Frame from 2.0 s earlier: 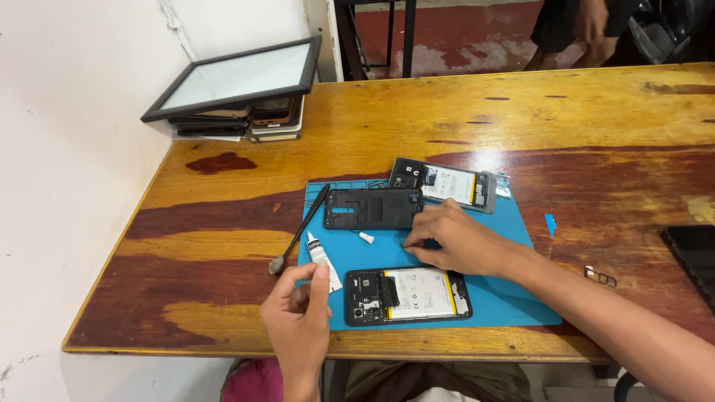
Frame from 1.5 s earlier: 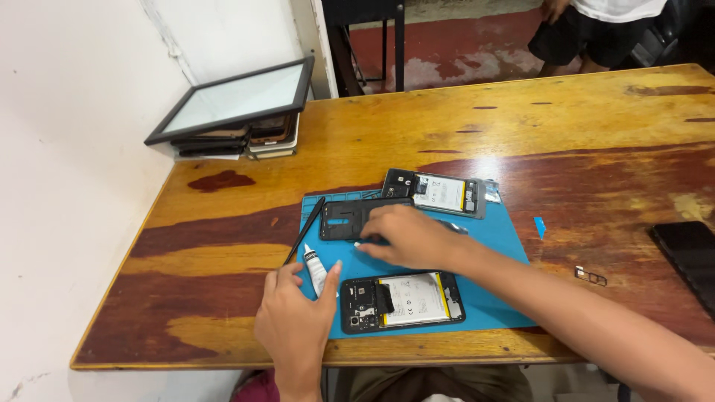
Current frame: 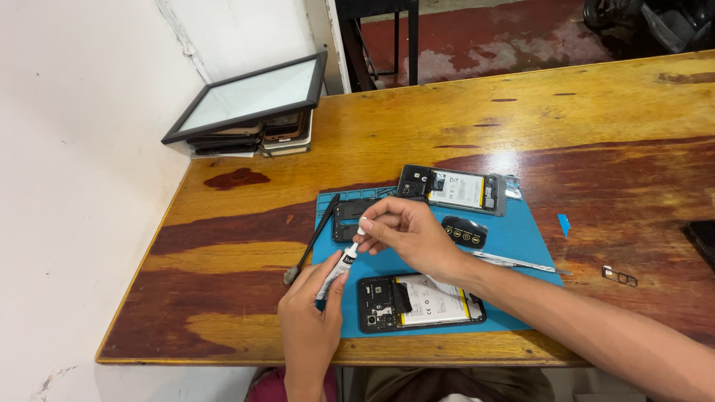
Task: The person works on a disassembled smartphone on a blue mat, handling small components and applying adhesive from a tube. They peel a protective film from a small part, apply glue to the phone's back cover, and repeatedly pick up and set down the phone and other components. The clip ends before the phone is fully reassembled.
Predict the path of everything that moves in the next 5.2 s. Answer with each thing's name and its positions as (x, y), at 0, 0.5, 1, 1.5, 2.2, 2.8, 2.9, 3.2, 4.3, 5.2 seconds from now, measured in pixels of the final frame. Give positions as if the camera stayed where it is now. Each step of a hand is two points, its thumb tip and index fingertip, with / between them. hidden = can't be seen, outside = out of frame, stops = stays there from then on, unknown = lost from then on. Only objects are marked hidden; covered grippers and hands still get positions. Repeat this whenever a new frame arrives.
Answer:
white glue tube: (337, 271) (338, 271) (336, 271) (344, 274) (357, 276) (355, 270) (363, 264) (361, 255) (306, 283) (302, 291)
small white tube cap: (362, 230) (361, 230) (362, 229) (367, 257) (378, 254) (372, 252) (366, 253) (354, 254) (312, 257) (310, 255)
left hand: (344, 274)/(339, 252) (343, 275)/(339, 252) (343, 275)/(339, 252) (350, 276)/(347, 259) (377, 276)/(363, 252) (377, 267)/(371, 250) (377, 264)/(373, 244) (380, 257)/(372, 234) (317, 278)/(301, 269) (383, 262)/(376, 255)
right hand: (368, 222)/(361, 226) (368, 222)/(363, 226) (371, 223)/(366, 227) (374, 251)/(392, 259) (381, 246)/(396, 259) (378, 242)/(392, 244) (377, 237)/(410, 249) (388, 231)/(410, 253) (413, 251)/(420, 245) (418, 258)/(417, 250)

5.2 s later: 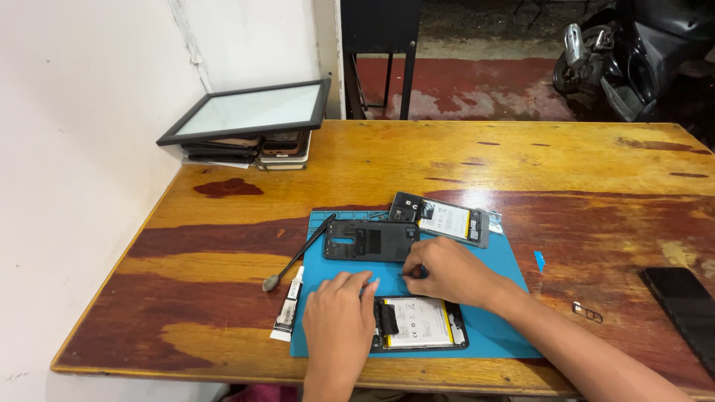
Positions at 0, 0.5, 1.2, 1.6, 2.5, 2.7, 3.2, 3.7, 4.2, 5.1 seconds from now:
tiny phone button part: hidden (396, 275) (402, 291) (416, 303) (460, 332) (460, 333) (461, 332) hidden hidden hidden
left hand: (376, 282)/(369, 275) (390, 280)/(388, 272) (397, 287)/(392, 287) (406, 298)/(408, 301) (450, 332)/(442, 333) (451, 331)/(443, 335) (450, 330)/(441, 335) (384, 304)/(381, 304) (374, 306)/(375, 304) (365, 298)/(368, 296)
right hand: (409, 282)/(408, 273) (409, 288)/(407, 280) (413, 302)/(413, 293) (428, 312)/(433, 290) (456, 334)/(475, 320) (456, 334)/(476, 323) (461, 334)/(478, 321) (486, 288)/(490, 248) (488, 303)/(497, 264) (400, 270)/(400, 224)

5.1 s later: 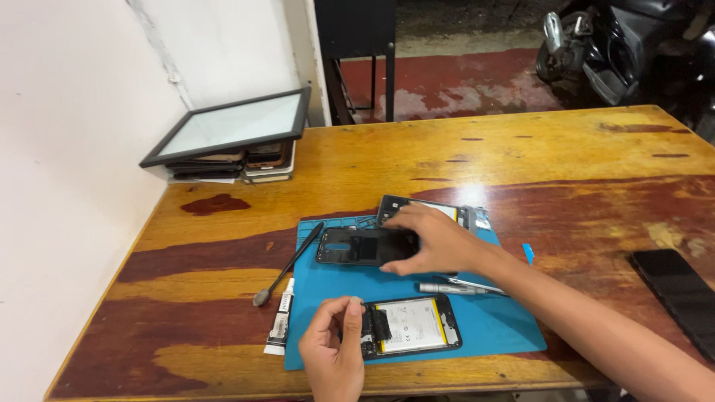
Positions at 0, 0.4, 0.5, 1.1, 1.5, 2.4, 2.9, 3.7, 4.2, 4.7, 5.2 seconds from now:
black phone back cover: (368, 247) (371, 305) (370, 313) (383, 339) (388, 339) (389, 337) (398, 337) (386, 335) (389, 332) stops
tiny phone button part: hidden hidden hidden hidden hidden hidden (367, 289) (372, 307) (377, 306) stops
left hand: (356, 305)/(360, 302) (311, 310)/(321, 313) (304, 306)/(315, 307) (336, 295)/(344, 293) (342, 296)/(351, 296) (346, 285)/(353, 286) (359, 287)/(366, 288) (331, 297)/(342, 288) (335, 293)/(344, 287) stops
right hand: (390, 274)/(387, 226) (401, 341)/(388, 279) (395, 354)/(385, 284) (366, 300)/(365, 299) (368, 300)/(368, 303) (377, 287)/(369, 274) (380, 299)/(376, 285) (384, 317)/(377, 308) (386, 314)/(379, 309) stops

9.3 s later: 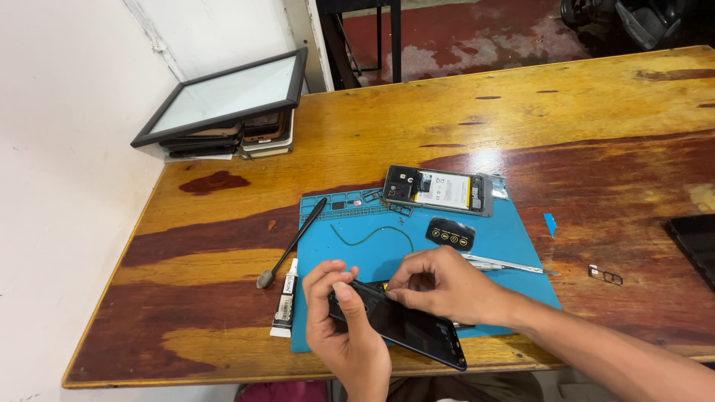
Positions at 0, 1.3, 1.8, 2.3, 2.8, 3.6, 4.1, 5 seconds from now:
black phone back cover: (398, 324) (394, 329) (390, 321) (388, 320) (388, 316) (406, 309) (411, 309) (413, 308)
left hand: (344, 281)/(353, 274) (332, 288)/(347, 283) (363, 295)/(330, 249) (374, 291)/(340, 262) (380, 290)/(342, 260) (370, 306)/(340, 256) (380, 308)/(341, 257) (387, 308)/(343, 257)
right hand: (393, 299)/(393, 297) (394, 299)/(394, 300) (407, 293)/(407, 282) (407, 301)/(405, 281) (405, 297)/(406, 279) (407, 278)/(400, 285) stops

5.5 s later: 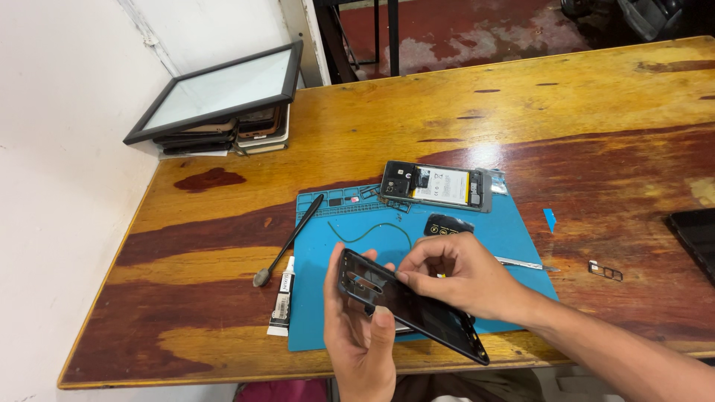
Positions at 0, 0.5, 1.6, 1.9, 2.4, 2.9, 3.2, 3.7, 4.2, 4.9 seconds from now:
black phone back cover: (412, 306) (413, 308) (409, 306) (410, 305) (395, 307) (393, 311) (397, 309) (396, 310) (399, 310) (402, 312)
intact black smartphone: (696, 241) (696, 241) (696, 241) (696, 241) (696, 241) outside outside (693, 269) (693, 269) (685, 265)
left hand: (387, 306)/(340, 255) (389, 307)/(342, 255) (384, 303)/(340, 252) (386, 303)/(341, 252) (365, 296)/(338, 253) stops
right hand: (407, 278)/(402, 283) (406, 282)/(402, 284) (407, 285)/(400, 284) (407, 285)/(401, 283) (421, 308)/(417, 284) (691, 272)/outside (700, 275)/outside outside outside (674, 289)/outside

